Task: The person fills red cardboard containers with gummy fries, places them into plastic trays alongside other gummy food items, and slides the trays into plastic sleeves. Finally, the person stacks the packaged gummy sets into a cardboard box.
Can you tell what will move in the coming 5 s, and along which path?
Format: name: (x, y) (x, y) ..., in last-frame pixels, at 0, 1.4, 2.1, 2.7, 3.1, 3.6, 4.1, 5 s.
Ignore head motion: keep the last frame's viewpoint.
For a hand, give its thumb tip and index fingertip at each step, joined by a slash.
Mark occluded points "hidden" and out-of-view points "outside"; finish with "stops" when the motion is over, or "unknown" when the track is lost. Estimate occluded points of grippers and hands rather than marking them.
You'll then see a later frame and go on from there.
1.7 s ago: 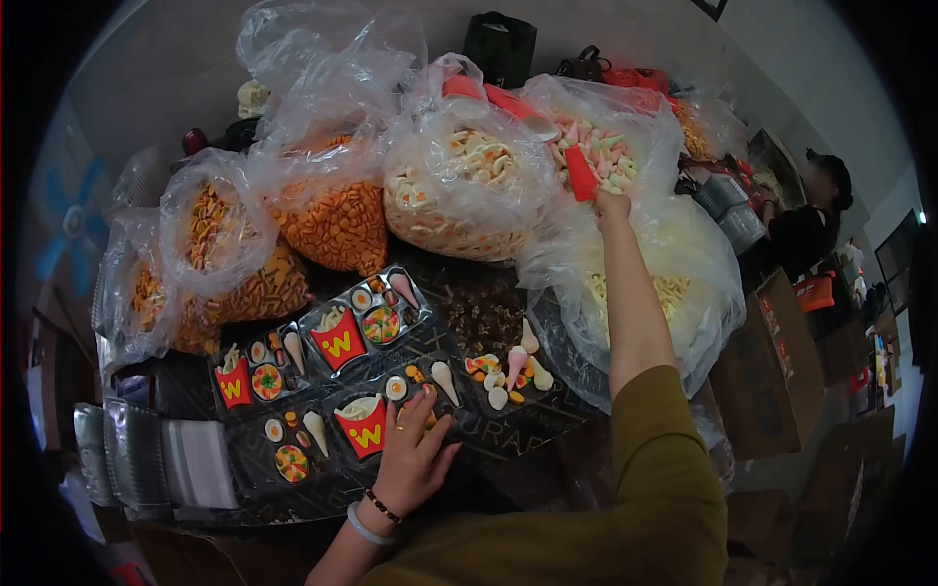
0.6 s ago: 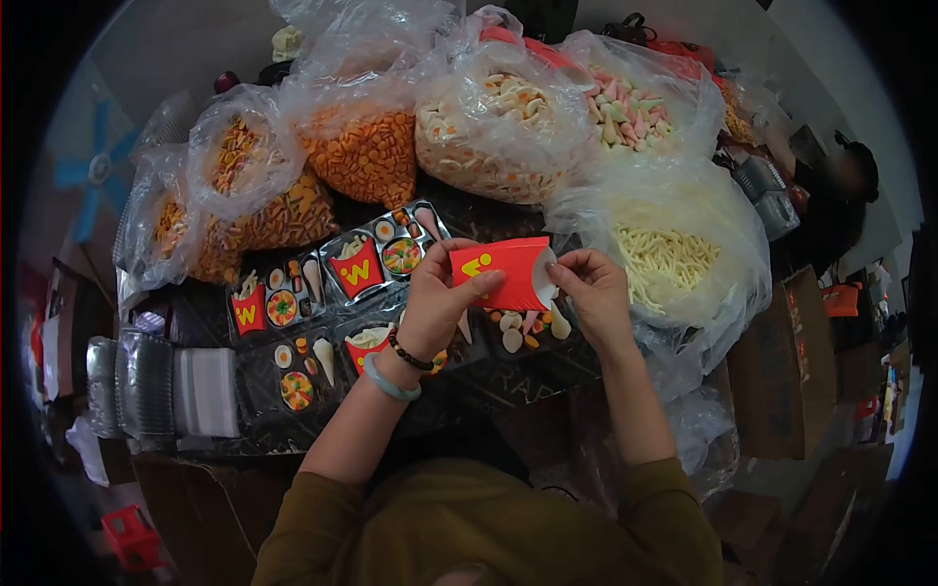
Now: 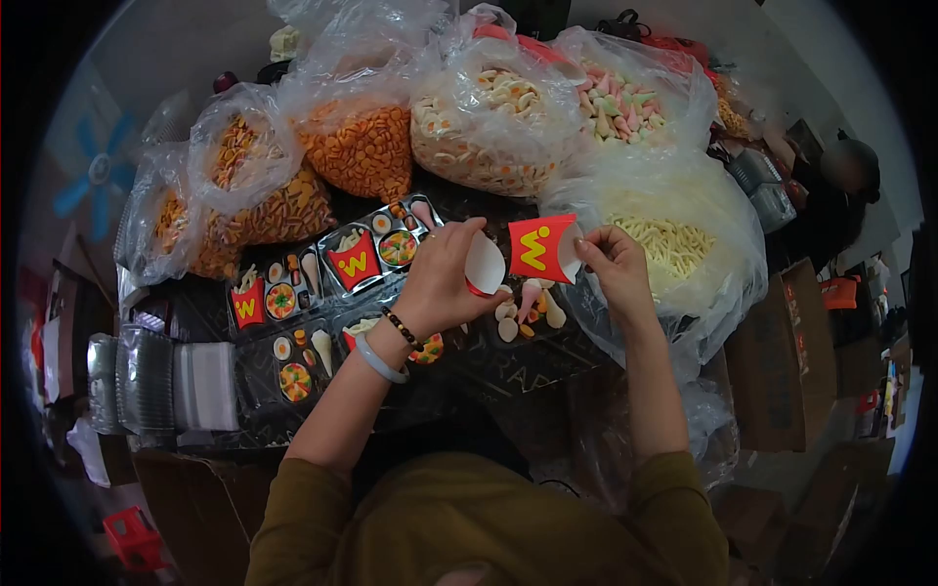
red cardboard fry container: (481, 267) (630, 245) (611, 258) (587, 269) (563, 277) (497, 302) (428, 319) (382, 352)
red cardboard fry container: (545, 248) (523, 91) stops
left hand: (500, 293)/(485, 220) (632, 238)/(623, 231) (608, 245)/(605, 246) (599, 247)/(595, 244) (578, 252)/(564, 252) (496, 280)/(511, 272) (421, 302)/(421, 297) (368, 342)/(371, 327)
right hand: (579, 242)/(582, 245) (638, 241)/(650, 223) (630, 250)/(633, 245) (611, 259)/(609, 231) (582, 290)/(575, 277) (582, 257)/(580, 246) (456, 325)/(444, 306) (404, 337)/(406, 324)

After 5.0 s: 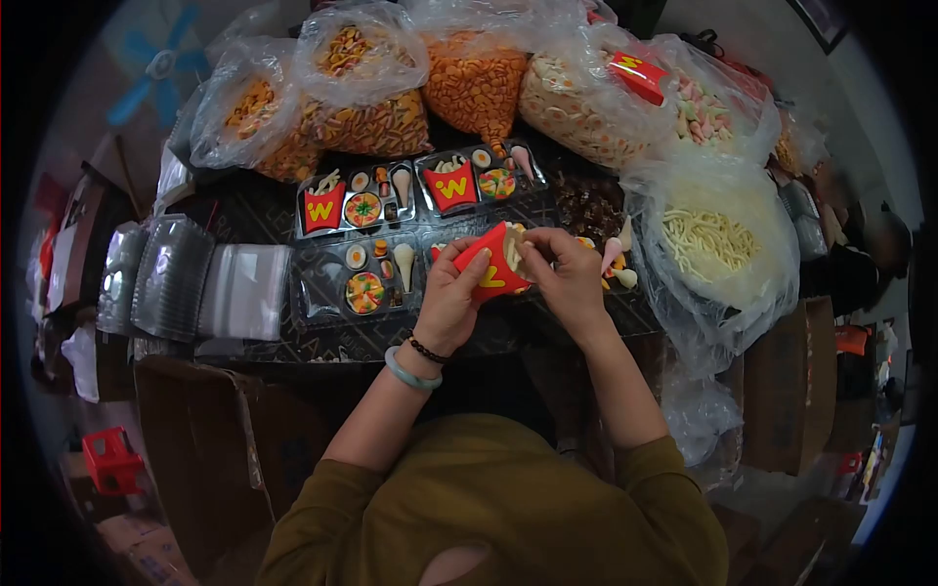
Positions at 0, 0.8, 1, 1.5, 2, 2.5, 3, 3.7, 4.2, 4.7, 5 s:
red cardboard fry container: (491, 265) (495, 300) (451, 307) (409, 313) (354, 333) (328, 346) (299, 361) (292, 303) (299, 300) stops
red cardboard fry container: (322, 207) (322, 207) (322, 207) (322, 207) (322, 207) (322, 207) (322, 207) (322, 207) (309, 205) (312, 223) (317, 237)
left hand: (482, 251)/(481, 240) (469, 286)/(482, 264) (432, 295)/(440, 278) (415, 300)/(411, 283) (367, 314)/(363, 299) (340, 326)/(337, 313) (324, 340)/(312, 332) (326, 306)/(295, 279) (311, 229)/(281, 206) (312, 244)/(309, 210) (333, 247)/(319, 219)
right hand: (521, 252)/(525, 241) (671, 250)/(676, 249) (683, 241)/(687, 243) (453, 310)/(450, 300) (382, 312)/(379, 285) (370, 337)/(353, 317) (347, 365)/(340, 358) (315, 275)/(313, 270) (307, 207)/(311, 193) (301, 205)/(290, 193) (309, 221)/(298, 210)

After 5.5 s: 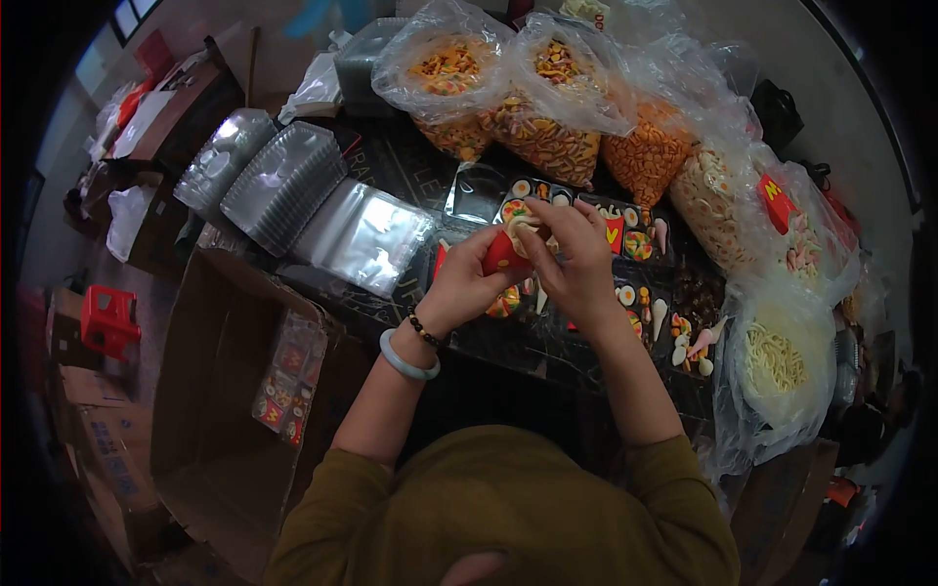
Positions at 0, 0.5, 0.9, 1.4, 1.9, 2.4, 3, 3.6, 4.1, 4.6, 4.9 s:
red cardboard fry container: (510, 248) (508, 285) (521, 295) (525, 291) (474, 209) (479, 201) (478, 194) stops
clear plastic tray lid: hidden hidden hidden hidden hidden hidden (275, 169) (281, 171) (393, 197) (489, 275) (492, 277)
left hand: (525, 274)/(524, 235) (533, 302)/(535, 264) (521, 282)/(527, 272) (537, 291)/(535, 271) (455, 173)/(481, 177) (477, 209)/(472, 176) (280, 182)/(270, 190) (268, 204)/(275, 193) (352, 211)/(366, 175) (438, 242)/(427, 217) (434, 253)/(427, 238)
right hand: (528, 236)/(527, 212) (529, 299)/(518, 290) (565, 299)/(561, 276) (554, 294)/(550, 286) (481, 201)/(483, 201) (480, 183)/(483, 181) (488, 178)/(490, 177) (553, 335)/(571, 292) (594, 316)/(624, 280) (498, 336)/(500, 251) (493, 329)/(495, 252)

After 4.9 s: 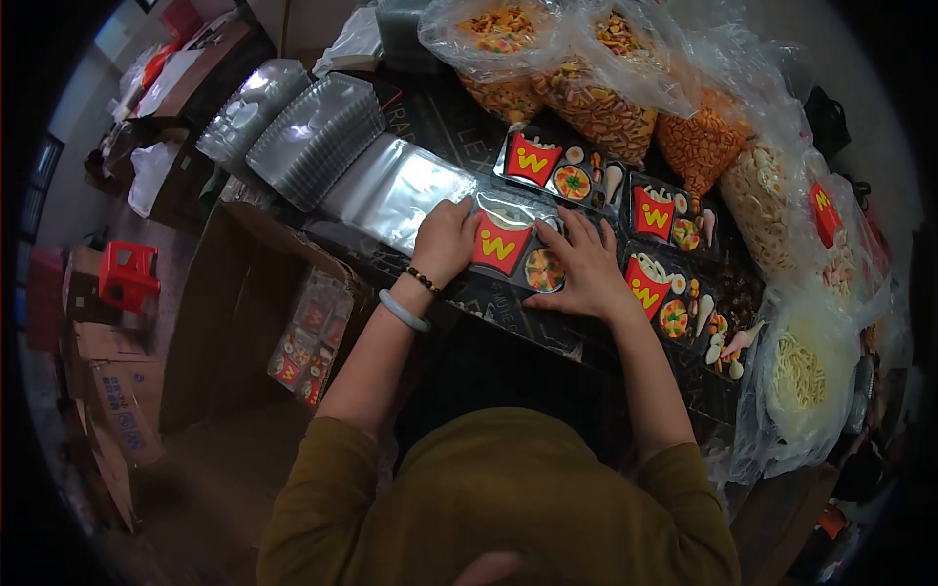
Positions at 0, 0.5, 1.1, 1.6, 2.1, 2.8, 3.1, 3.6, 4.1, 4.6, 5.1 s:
red cardboard fry container: (500, 245) (500, 245) (500, 245) (500, 245) (500, 245) (498, 244) (447, 269) (432, 229) (485, 292) (486, 287) (506, 441)
plastic tray of gummy foods: (536, 255) (536, 255) (536, 255) (536, 255) (536, 255) (538, 248) (491, 264) (481, 243) (523, 300) (519, 313) (518, 406)
clear plastic tray lid: (536, 249) (537, 250) (538, 250) (538, 250) (538, 250) (537, 246) (489, 262) (479, 242) (522, 300) (519, 314) (518, 411)
clear plastic sleeve: hidden (402, 194) (402, 194) (403, 199) (403, 201) (404, 206) (403, 210) (443, 228) (518, 300) (523, 320) (523, 402)
left hand: (476, 218)/(469, 201) (489, 229)/(476, 213) (423, 241)/(413, 224) (422, 226)/(401, 234) (418, 219)/(410, 224) (391, 232)/(396, 203) (394, 233)/(409, 192) (423, 281)/(457, 219) (543, 360)/(593, 307) (556, 420)/(620, 384) (512, 348)/(518, 325)
right hand: (532, 305)/(543, 223) (500, 291)/(504, 220) (503, 289)/(518, 215) (503, 291)/(519, 215) (501, 291)/(518, 215) (512, 284)/(516, 215) (471, 298)/(453, 228) (485, 268)/(530, 209) (582, 362)/(575, 341) (570, 373)/(576, 349) (582, 351)/(582, 356)

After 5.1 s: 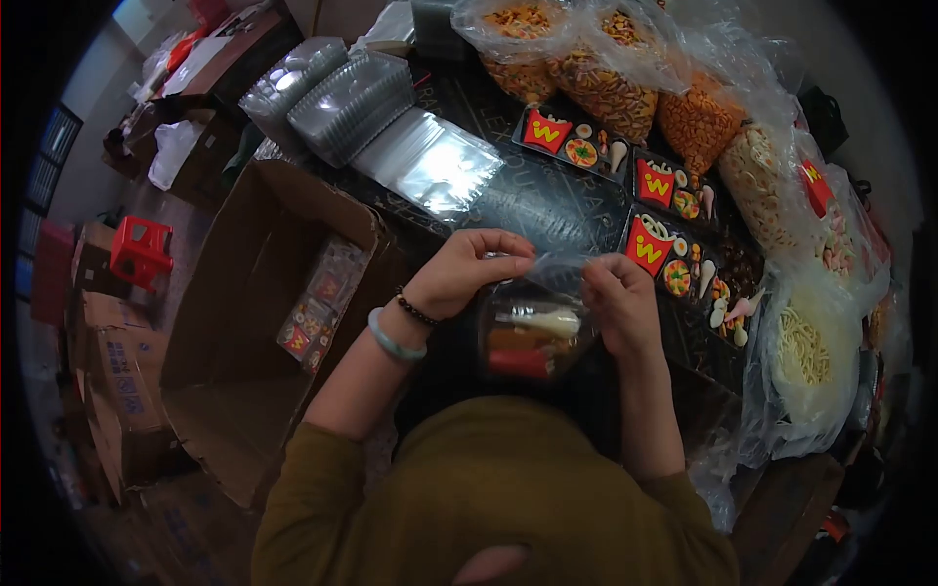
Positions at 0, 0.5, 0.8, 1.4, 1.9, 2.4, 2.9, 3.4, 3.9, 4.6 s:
red cardboard fry container: (519, 360) (532, 362) (533, 371) (533, 372) (533, 373) (536, 381) (531, 392) (509, 237) (502, 180) (490, 175)
plastic tray of gummy foods: (531, 334) (539, 330) (543, 336) (546, 337) (542, 339) (538, 346) (531, 355) (524, 198) (533, 194) (528, 188)
clear plastic tray lid: (531, 334) (539, 330) (543, 336) (546, 337) (542, 338) (538, 346) (531, 354) (524, 197) (533, 194) (528, 188)
clear plastic sleeve: (536, 319) (539, 322) (543, 329) (547, 329) (544, 328) (539, 341) (532, 351) (523, 191) (535, 194) (528, 188)
left hand: (527, 263)/(532, 246) (533, 241)/(539, 246) (527, 258)/(541, 256) (523, 272)/(540, 264) (515, 272)/(531, 250) (508, 296)/(523, 296) (522, 338)/(529, 327) (552, 251)/(561, 210) (522, 255)/(533, 222) (438, 271)/(433, 245)
right hand: (591, 267)/(591, 272) (545, 298)/(540, 288) (543, 273)/(535, 256) (533, 268)/(519, 253) (720, 216)/(707, 209) (595, 323)/(599, 318) (585, 365)/(583, 365) (688, 432)/(687, 427) (712, 489)/(710, 495) (592, 363)/(597, 359)

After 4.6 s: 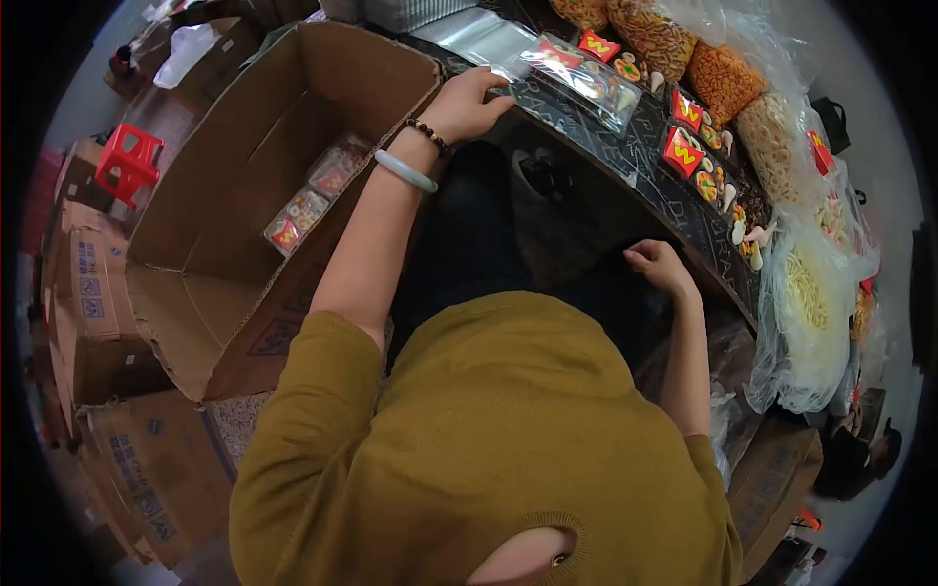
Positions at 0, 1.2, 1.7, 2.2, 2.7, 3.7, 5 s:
red cardboard fry container: (557, 57) (557, 57) (557, 57) (557, 57) (557, 57) (557, 57) (608, 60)
plastic tray of gummy foods: (583, 79) (583, 79) (583, 79) (583, 79) (583, 79) (583, 79) (622, 87)
clear plastic tray lid: (583, 79) (583, 79) (583, 79) (583, 79) (583, 79) (583, 79) (622, 85)
clear plastic sleeve: (583, 79) (583, 79) (583, 79) (583, 79) (583, 79) (583, 79) (618, 81)
left hand: (513, 100)/(507, 83) (514, 124)/(509, 108) (507, 70)/(496, 58) outside outside outside (571, 11)/(575, 10)
right hand: (626, 254)/(628, 256) (580, 238)/(590, 215) (582, 244)/(578, 228) (609, 194)/(600, 175) (603, 183)/(593, 167) (610, 117)/(610, 94) (629, 125)/(667, 58)

